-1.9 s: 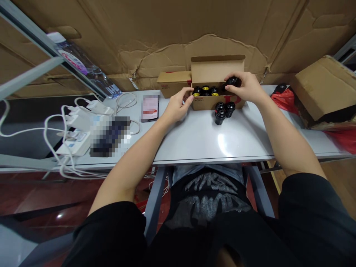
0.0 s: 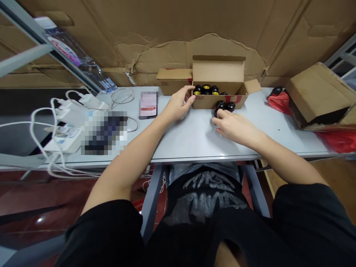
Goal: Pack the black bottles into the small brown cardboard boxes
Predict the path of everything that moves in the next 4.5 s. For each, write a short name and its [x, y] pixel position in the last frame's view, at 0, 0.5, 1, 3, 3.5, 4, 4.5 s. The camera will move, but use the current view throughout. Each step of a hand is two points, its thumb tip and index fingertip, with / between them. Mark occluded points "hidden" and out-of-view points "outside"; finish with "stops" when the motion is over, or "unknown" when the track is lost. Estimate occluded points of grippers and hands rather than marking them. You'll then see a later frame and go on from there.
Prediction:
black bottle: [218, 116] [214, 121] [230, 79] [231, 79] [229, 83] [230, 82] [228, 84]
right hand: [219, 124]/[216, 125] [211, 124]/[209, 119] [224, 78]/[227, 67] [223, 84]/[231, 80] [219, 89]/[227, 82] [221, 85]/[229, 81] [222, 91]/[228, 82]

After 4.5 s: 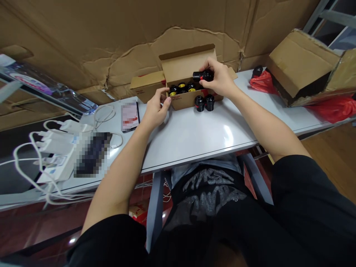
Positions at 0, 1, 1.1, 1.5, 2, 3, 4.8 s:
black bottle: [204, 76] [203, 70] [203, 70] [196, 79] [199, 82] stops
black bottle: [199, 103] [199, 103] [199, 103] [199, 103] [199, 103] [193, 111] hidden
left hand: [170, 99]/[169, 90] [198, 66]/[195, 69] [198, 65]/[193, 65] [195, 84]/[197, 77] [193, 85]/[193, 86] [192, 114]/[192, 107] [166, 86]/[167, 90]
right hand: [198, 85]/[202, 75] [192, 68]/[200, 69] [191, 64]/[199, 67] [207, 59]/[204, 65] [206, 76]/[200, 82] [203, 79]/[202, 84] unknown

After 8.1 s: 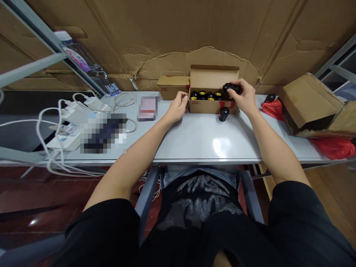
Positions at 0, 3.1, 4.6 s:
black bottle: [232, 88] [228, 92] [226, 97]
black bottle: [224, 114] [224, 114] [213, 115]
right hand: [225, 91]/[229, 85] [228, 99]/[225, 91] [213, 119]/[211, 116]

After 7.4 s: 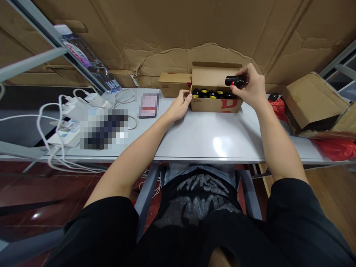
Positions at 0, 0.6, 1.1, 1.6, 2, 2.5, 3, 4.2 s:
black bottle: [236, 82] [235, 82] [237, 82] [235, 91] [234, 93] [235, 94] [233, 95] hidden
left hand: [192, 92]/[190, 93] [192, 93]/[190, 93] [192, 93]/[190, 94] [193, 93]/[190, 93] [192, 94]/[190, 93] [193, 94]/[190, 93] [193, 93]/[188, 92] [195, 100]/[199, 95]
right hand: [224, 86]/[231, 74] [225, 87]/[232, 77] [227, 88]/[232, 70] [227, 97]/[232, 89] [231, 98]/[232, 94] [236, 94]/[231, 92] [234, 90]/[229, 90] [228, 91]/[223, 91]

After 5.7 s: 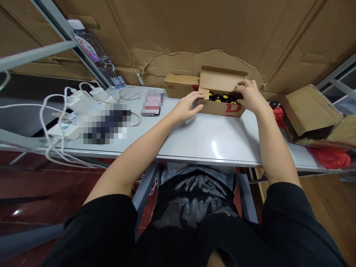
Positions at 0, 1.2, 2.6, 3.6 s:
small brown cardboard box with red logo: [222, 103] [222, 103] [234, 101] [229, 93]
small brown cardboard box with red logo: [182, 85] [182, 85] [188, 88] [196, 100]
left hand: [200, 107]/[205, 99] [198, 104]/[202, 97] [197, 94]/[193, 82] [208, 108]/[201, 95]
right hand: [236, 99]/[230, 94] [246, 82]/[241, 82] [242, 105]/[245, 101] [236, 94]/[237, 90]

